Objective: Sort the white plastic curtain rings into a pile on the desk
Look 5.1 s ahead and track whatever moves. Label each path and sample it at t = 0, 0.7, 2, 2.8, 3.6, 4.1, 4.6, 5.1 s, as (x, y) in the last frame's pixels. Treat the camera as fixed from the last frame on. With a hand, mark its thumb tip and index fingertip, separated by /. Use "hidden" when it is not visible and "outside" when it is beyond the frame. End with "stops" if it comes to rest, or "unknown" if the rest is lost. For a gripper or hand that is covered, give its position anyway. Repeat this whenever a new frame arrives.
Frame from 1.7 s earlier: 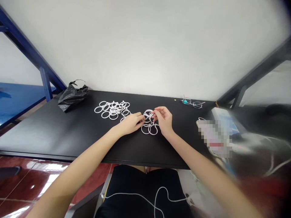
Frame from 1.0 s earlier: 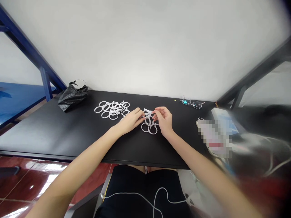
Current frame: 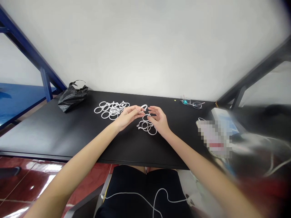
white plastic curtain ring: hidden hidden (136, 113) (139, 113) (140, 112) (142, 111) (141, 118) (137, 121)
left hand: (141, 108)/(142, 113) (140, 108)/(142, 112) (124, 104)/(119, 104) (140, 119)/(141, 121) (137, 115)/(140, 118) (141, 115)/(136, 114) (143, 114)/(144, 115) (137, 114)/(139, 120)
right hand: (148, 117)/(150, 108) (146, 118)/(146, 116) (151, 111)/(149, 115) (150, 112)/(149, 117) (151, 111)/(150, 116) (145, 118)/(145, 112) (143, 121)/(141, 120) (141, 123)/(139, 123)

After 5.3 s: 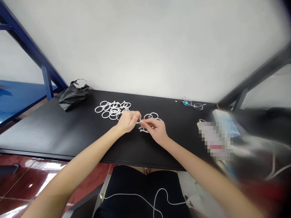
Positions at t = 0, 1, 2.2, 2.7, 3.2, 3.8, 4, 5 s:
left hand: (139, 112)/(140, 121) (123, 102)/(120, 105) (146, 120)/(148, 119) (141, 116)/(145, 116) (148, 121)/(149, 117) (149, 120)/(149, 113) (145, 112)/(144, 109) (149, 124)/(150, 116)
right hand: (142, 123)/(141, 123) (148, 116)/(147, 117) (149, 120)/(148, 118) (148, 120)/(147, 122) (153, 111)/(154, 112) (155, 109)/(153, 112) (151, 113)/(151, 112) (149, 117)/(148, 117)

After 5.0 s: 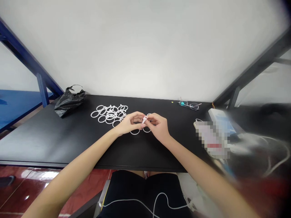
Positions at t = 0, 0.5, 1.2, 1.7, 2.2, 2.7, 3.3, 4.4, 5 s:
white plastic curtain ring: (144, 120) (143, 118) (145, 118) (136, 115) hidden hidden hidden hidden hidden
white plastic curtain ring: (135, 130) (135, 130) (135, 130) (135, 130) (136, 129) (139, 119) (138, 120) (140, 124) (129, 111)
left hand: (145, 127)/(146, 118) (145, 123)/(146, 116) (145, 123)/(148, 120) (141, 117)/(140, 113) (120, 109)/(116, 107) (140, 112)/(142, 113) (141, 113)/(143, 117) (139, 116)/(140, 127) (134, 112)/(132, 110)
right hand: (145, 119)/(144, 119) (144, 120)/(143, 116) (146, 117)/(145, 120) (148, 115)/(146, 113) (136, 134)/(137, 135) (142, 123)/(140, 124) (144, 119)/(144, 117) (142, 124)/(142, 131) (146, 119)/(145, 123)

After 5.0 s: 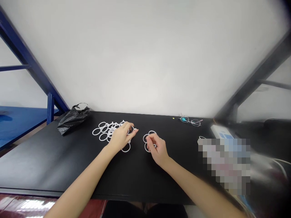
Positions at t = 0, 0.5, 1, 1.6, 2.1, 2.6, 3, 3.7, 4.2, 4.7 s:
white plastic curtain ring: hidden hidden (152, 137) (153, 135) (149, 131) (161, 129) (152, 131) (141, 134) (143, 136) (144, 138)
left hand: (136, 130)/(133, 128) (131, 132)/(127, 131) (132, 129)/(130, 131) (143, 139)/(146, 129) (148, 138)/(147, 133) (146, 139)/(143, 143) (147, 145)/(148, 145) (144, 139)/(146, 129) (146, 141)/(147, 133) (146, 142)/(148, 138)
right hand: (148, 138)/(147, 142) (150, 137)/(148, 136) (150, 136)/(148, 137) (151, 131)/(151, 131) (151, 133)/(149, 129) (159, 127)/(160, 124) (151, 135)/(150, 125) (145, 139)/(144, 132) (149, 137)/(147, 138) (147, 138)/(147, 139)

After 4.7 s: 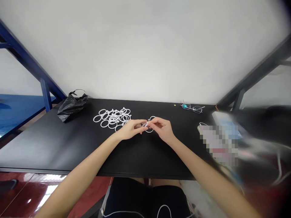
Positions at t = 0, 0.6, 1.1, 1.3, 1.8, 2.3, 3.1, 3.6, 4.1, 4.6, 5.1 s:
white plastic curtain ring: (145, 125) (124, 116) hidden hidden hidden hidden hidden hidden hidden hidden hidden
left hand: (148, 128)/(149, 125) (126, 117)/(126, 113) (132, 119)/(134, 116) (141, 125)/(144, 125) (140, 129)/(145, 128) (148, 137)/(143, 135) (149, 127)/(147, 129) (150, 128)/(145, 130) (151, 132)/(149, 134) (148, 130)/(146, 136) (122, 112)/(119, 116)
right hand: (149, 124)/(149, 125) (150, 123)/(148, 124) (143, 133)/(141, 127) (143, 131)/(139, 128) (143, 131)/(140, 131) (152, 126)/(146, 122) (154, 118)/(153, 120) (152, 119)/(158, 130) (150, 125)/(153, 135) (148, 125)/(152, 136) (151, 123)/(150, 118)

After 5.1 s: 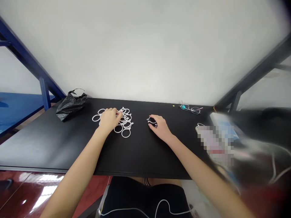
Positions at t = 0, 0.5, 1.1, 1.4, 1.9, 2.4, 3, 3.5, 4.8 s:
white plastic curtain ring: (152, 121) (147, 117) (142, 126) (145, 121) (146, 122) (146, 124) (124, 113) hidden hidden
white plastic curtain ring: (160, 126) (160, 126) (160, 126) (160, 126) (160, 126) (159, 127) (158, 127) (155, 124) (143, 127)
left hand: (121, 111)/(118, 115) (139, 119)/(137, 111) (148, 126)/(150, 122) (147, 124)/(152, 121) (147, 128)/(149, 121) (149, 130)/(149, 125) (129, 114)/(127, 110) (126, 117)/(122, 114) (147, 133)/(147, 125)
right hand: (150, 123)/(149, 118) (148, 121)/(148, 123) (146, 123)/(145, 125) (148, 122)/(147, 122) (149, 121)/(147, 120) (148, 120)/(148, 125) (154, 120)/(155, 123) (151, 123)/(150, 123) (145, 124)/(146, 126)

